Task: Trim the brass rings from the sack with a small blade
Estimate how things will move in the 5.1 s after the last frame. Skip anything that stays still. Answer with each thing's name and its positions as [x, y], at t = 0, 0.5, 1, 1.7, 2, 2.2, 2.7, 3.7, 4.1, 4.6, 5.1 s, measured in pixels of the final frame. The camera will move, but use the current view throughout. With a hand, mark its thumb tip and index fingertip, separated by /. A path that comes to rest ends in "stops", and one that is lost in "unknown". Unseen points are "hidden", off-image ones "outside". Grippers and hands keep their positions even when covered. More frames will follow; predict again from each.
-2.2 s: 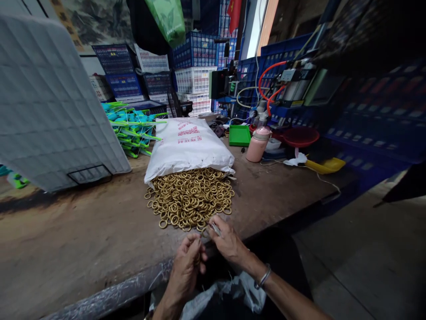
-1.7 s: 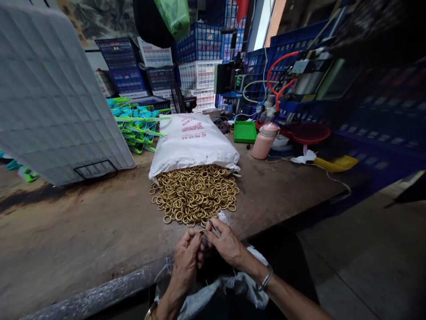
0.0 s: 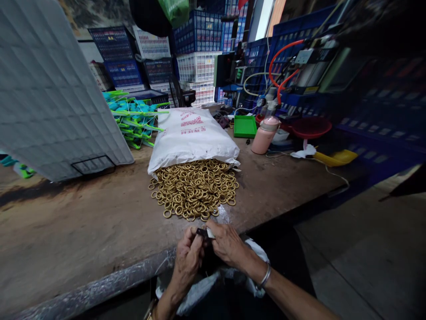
small blade with white handle: [207, 233] [218, 220] [234, 201] [213, 222] [211, 222] [211, 222] [208, 228] [199, 182] [198, 182] [197, 211] [198, 218]
brass ring: [202, 235] [202, 236] [196, 244] hidden hidden hidden hidden hidden hidden hidden hidden
bunch of brass rings: hidden hidden [195, 257] hidden hidden hidden hidden [188, 250] [183, 240] hidden hidden
brass ring: hidden hidden hidden hidden hidden hidden hidden hidden hidden [187, 215] [187, 225]
left hand: [202, 232]/[201, 239] [202, 237]/[204, 247] [198, 233]/[202, 235] [201, 236]/[203, 230] [201, 237]/[204, 240] [201, 233]/[203, 239] [198, 229]/[199, 238] [191, 226]/[194, 226] [187, 218]/[189, 224] [185, 216]/[188, 223] [186, 225]/[188, 236]
right hand: [217, 240]/[207, 234] [223, 225]/[217, 222] [235, 203]/[233, 201] [203, 230]/[204, 232] [203, 224]/[206, 236] [201, 223]/[206, 234] [210, 231]/[206, 234] [201, 186]/[199, 181] [203, 184]/[199, 182] [189, 213]/[191, 217] [186, 220]/[191, 225]

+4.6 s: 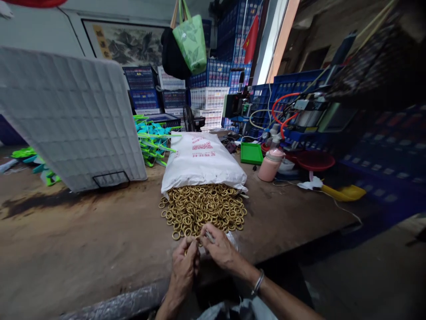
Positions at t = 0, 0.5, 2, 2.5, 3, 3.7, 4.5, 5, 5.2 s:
small blade with white handle: [208, 236] [209, 243] [185, 226] [187, 224] [199, 238] [208, 250] [209, 241] [201, 238] [201, 236]
bunch of brass rings: hidden hidden [178, 281] [177, 272] hidden hidden outside hidden hidden
brass ring: [198, 239] [198, 250] hidden hidden hidden hidden hidden hidden hidden
brass ring: hidden hidden hidden hidden [189, 245] [198, 252] hidden hidden hidden
left hand: [197, 240]/[198, 248] [198, 249]/[198, 262] [182, 255]/[186, 256] [178, 249]/[180, 255] [190, 246]/[191, 255] [196, 252]/[196, 263] [209, 302]/[207, 314] unknown
right hand: [201, 237]/[203, 241] [198, 244]/[202, 250] [194, 228]/[187, 220] [195, 227]/[191, 220] [190, 242]/[194, 246] [203, 250]/[203, 258] [218, 245]/[208, 236] [208, 240]/[204, 234] [211, 241]/[205, 234]

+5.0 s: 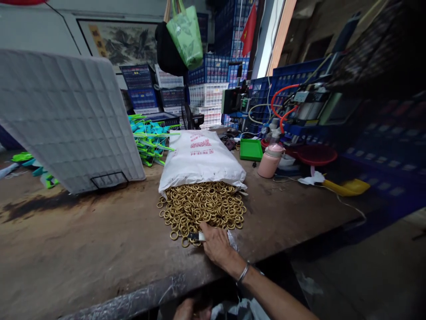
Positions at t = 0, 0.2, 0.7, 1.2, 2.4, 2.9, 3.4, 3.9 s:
small blade with white handle: [199, 236] [199, 234] [218, 235] [221, 241] [217, 241] [219, 246] [206, 258] [205, 227]
brass ring: hidden hidden [211, 246] [209, 255] [206, 255] [207, 254] [202, 260] [198, 266]
right hand: [207, 238]/[202, 232] [209, 239]/[204, 232] [210, 234]/[213, 242] [210, 246]/[213, 253] [207, 248]/[208, 254] [211, 248]/[212, 256] [217, 261]/[209, 255] [214, 231]/[206, 220]

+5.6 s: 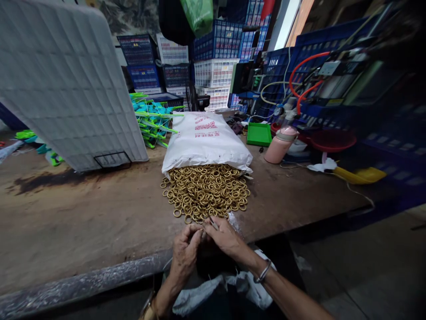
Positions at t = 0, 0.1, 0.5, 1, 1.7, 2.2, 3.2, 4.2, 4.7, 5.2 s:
small blade with white handle: [213, 223] [213, 224] [215, 224] [215, 217] [201, 193] [204, 215] [205, 212] [205, 215] [202, 217] [201, 216]
brass ring: [203, 230] [203, 232] [205, 228] [203, 236] [189, 241] hidden hidden hidden hidden hidden
brass ring: hidden hidden hidden hidden hidden [195, 218] [195, 221] [194, 224] stops
left hand: [202, 231]/[205, 232] [203, 230]/[204, 235] [202, 230]/[202, 238] [202, 236]/[203, 247] [189, 228]/[193, 233] [195, 216]/[195, 218] [195, 221]/[196, 230] [187, 222]/[191, 231] [188, 224]/[186, 227] [192, 226]/[191, 231]
right hand: [204, 222]/[207, 232] [202, 223]/[207, 233] [208, 223]/[209, 234] [222, 222]/[215, 219] [208, 197]/[205, 197] [198, 217]/[203, 223] [196, 216]/[198, 222] [200, 217]/[200, 226] [193, 219]/[195, 226] [193, 218]/[197, 230]

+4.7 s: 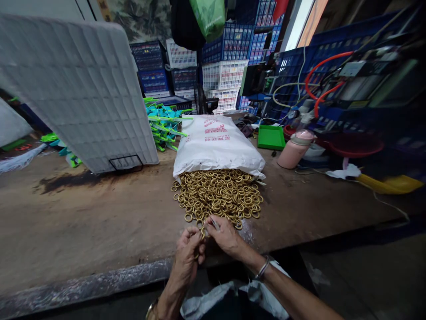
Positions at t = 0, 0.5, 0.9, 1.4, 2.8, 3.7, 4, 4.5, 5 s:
small blade with white handle: [215, 223] [214, 222] [213, 224] [214, 229] [208, 234] [182, 222] [188, 217] [205, 226] [212, 235]
bunch of brass rings: [197, 254] [197, 255] [197, 255] [197, 256] hidden [171, 261] [174, 258] hidden hidden
brass ring: hidden hidden hidden hidden hidden hidden hidden [195, 233] [202, 245]
left hand: [201, 231]/[198, 233] [205, 233]/[204, 238] [202, 232]/[202, 238] [200, 232]/[200, 236] [199, 236]/[198, 243] [172, 242]/[175, 243] [179, 238]/[179, 235] [194, 232]/[193, 236] [203, 244]/[204, 256]
right hand: [206, 226]/[207, 232] [205, 224]/[209, 237] [203, 226]/[207, 234] [207, 229]/[208, 238] [211, 241]/[206, 244] [192, 220]/[188, 219] [193, 222]/[190, 221] [198, 232]/[200, 236] [204, 237]/[209, 245]

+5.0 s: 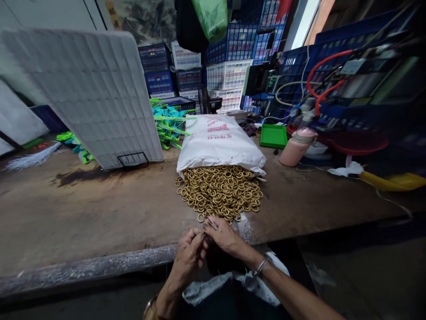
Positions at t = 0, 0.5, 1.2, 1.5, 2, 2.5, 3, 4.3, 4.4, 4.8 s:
small blade with white handle: [212, 224] [210, 236] [203, 227] [195, 225] [226, 222] [229, 232] [229, 230] [211, 220] [211, 220] [230, 216]
brass ring: [200, 218] [200, 218] [200, 218] [205, 222] [214, 230] [219, 237] [221, 237] [209, 243] [209, 242] [210, 240]
left hand: [203, 231]/[204, 243] [206, 233]/[204, 241] [211, 260]/[212, 260] [215, 261]/[215, 258] [213, 248]/[213, 248] [220, 243]/[220, 243] [220, 238]/[224, 250] [210, 240]/[211, 235] [208, 239]/[210, 241] [213, 227]/[211, 222]
right hand: [205, 226]/[209, 233] [219, 244]/[209, 239] [213, 233]/[205, 224] [207, 226]/[202, 220] [217, 226]/[218, 232] [221, 232]/[225, 238] [221, 231]/[223, 241] [222, 224]/[216, 219] [222, 223]/[217, 220] [221, 216]/[221, 220]

